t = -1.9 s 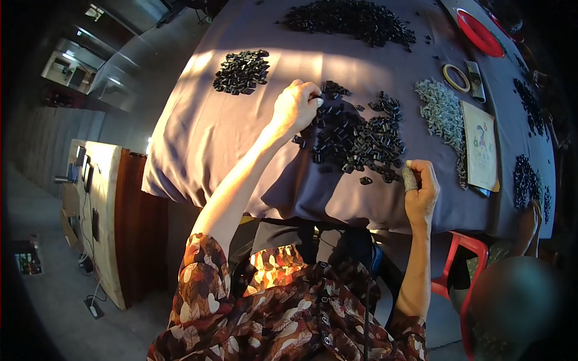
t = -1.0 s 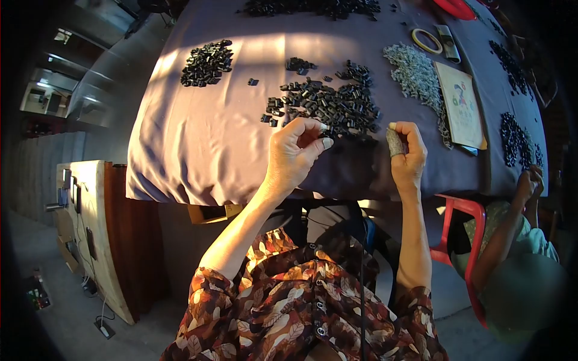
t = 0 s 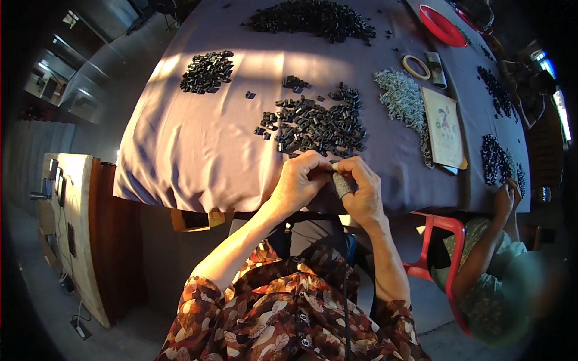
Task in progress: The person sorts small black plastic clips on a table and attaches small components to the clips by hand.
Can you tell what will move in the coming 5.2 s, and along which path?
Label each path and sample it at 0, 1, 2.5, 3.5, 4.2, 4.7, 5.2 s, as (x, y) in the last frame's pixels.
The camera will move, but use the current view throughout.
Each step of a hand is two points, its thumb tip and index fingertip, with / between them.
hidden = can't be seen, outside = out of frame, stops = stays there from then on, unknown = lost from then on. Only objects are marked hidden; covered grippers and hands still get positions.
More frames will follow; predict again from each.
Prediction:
small black plastic clip: (331, 170) hidden (323, 163) (323, 155) (331, 166) hidden hidden
left hand: (326, 176)/(330, 167) (327, 178)/(327, 170) (323, 170)/(323, 162) (323, 165)/(324, 153) (327, 172)/(328, 165) (324, 164)/(324, 162) (318, 161)/(318, 164)
right hand: (342, 179)/(340, 167) (332, 183)/(328, 169) (389, 125)/(390, 120) (386, 142)/(378, 131) (344, 173)/(334, 160) (334, 175)/(331, 163) (387, 133)/(394, 122)

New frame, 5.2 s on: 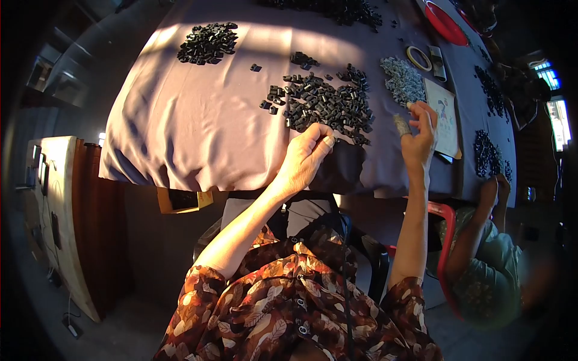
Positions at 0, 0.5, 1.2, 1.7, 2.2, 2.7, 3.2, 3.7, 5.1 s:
small black plastic clip: hidden hidden (317, 182) (318, 188) (322, 194) (321, 188) (308, 176) (300, 149) (279, 136)
left hand: (331, 139)/(329, 142) (333, 143)/(333, 144) (316, 189)/(311, 181) (319, 194)/(312, 187) (320, 200)/(317, 193) (315, 193)/(314, 187) (304, 180)/(302, 172) (298, 156)/(297, 147) (273, 142)/(274, 133)
right hand: (397, 117)/(405, 108) (342, 154)/(344, 145) (331, 190)/(327, 181) (332, 194)/(327, 187) (337, 195)/(330, 190) (338, 191)/(332, 187) (399, 130)/(394, 119) (354, 144)/(347, 136) (386, 103)/(386, 95)

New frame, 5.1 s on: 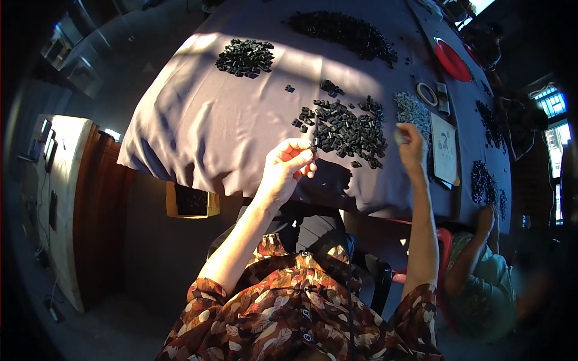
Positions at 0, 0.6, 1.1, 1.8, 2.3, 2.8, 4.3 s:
small black plastic clip: (313, 150) (314, 155) (315, 156) stops
right hand: (398, 133)/(399, 125) (339, 100)/(340, 99) (345, 144)/(342, 139) (336, 164)/(333, 157) (338, 167)/(334, 156) (341, 170)/(337, 159) (360, 111)/(356, 106)

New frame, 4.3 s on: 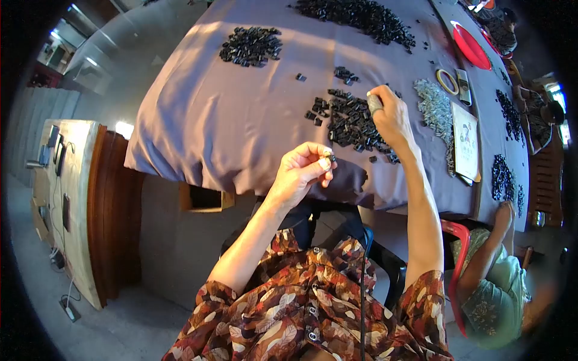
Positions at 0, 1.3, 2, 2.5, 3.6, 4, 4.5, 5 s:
small black plastic clip: (331, 158) (338, 167) (336, 166) (334, 163) (333, 168) (334, 169) hidden hidden
left hand: (327, 162)/(327, 154) (334, 170)/(335, 163) (333, 168)/(335, 165) (330, 165)/(332, 161) (333, 170)/(334, 169) (334, 169)/(336, 169) (327, 164)/(326, 155) (331, 172)/(334, 161)
right hand: (378, 102)/(374, 96) (349, 174)/(343, 164) (345, 173)/(341, 172) (344, 168)/(340, 166) (338, 167)/(342, 173) (338, 168)/(343, 170) (331, 176)/(330, 159) (334, 185)/(337, 172)

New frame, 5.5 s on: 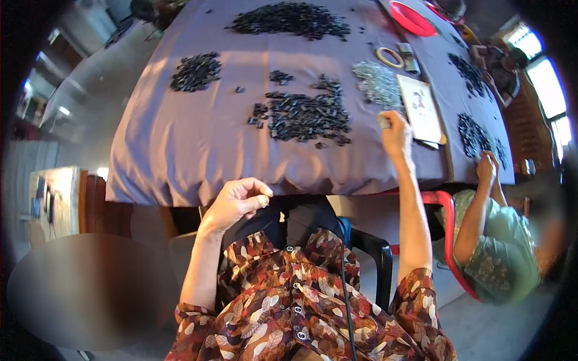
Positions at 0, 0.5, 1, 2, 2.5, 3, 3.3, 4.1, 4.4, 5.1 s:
left hand: (264, 198)/(266, 194) (186, 222)/(185, 220) (198, 220)/(193, 212) (273, 86)/(275, 82) (274, 90)/(277, 87) (278, 78)/(283, 73) (284, 82)/(288, 77) (312, 86)/(317, 85) (321, 83)/(325, 81) (285, 83)/(288, 80)
right hand: (380, 119)/(381, 114) (384, 112)/(386, 110) (379, 126)/(379, 120) (377, 128)/(375, 121) (377, 130)/(375, 121) (376, 130)/(375, 122) stops

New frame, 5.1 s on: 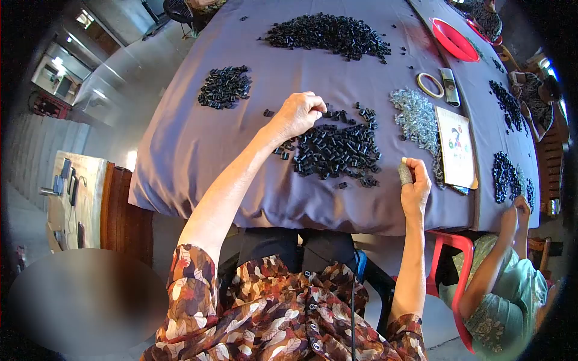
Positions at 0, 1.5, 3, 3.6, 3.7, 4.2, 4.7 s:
left hand: (317, 112)/(320, 108) (292, 96)/(296, 90) (269, 117)/(268, 115) (270, 117)/(269, 115) (270, 117)/(270, 116) (270, 118)/(271, 117) (275, 122)/(272, 120)

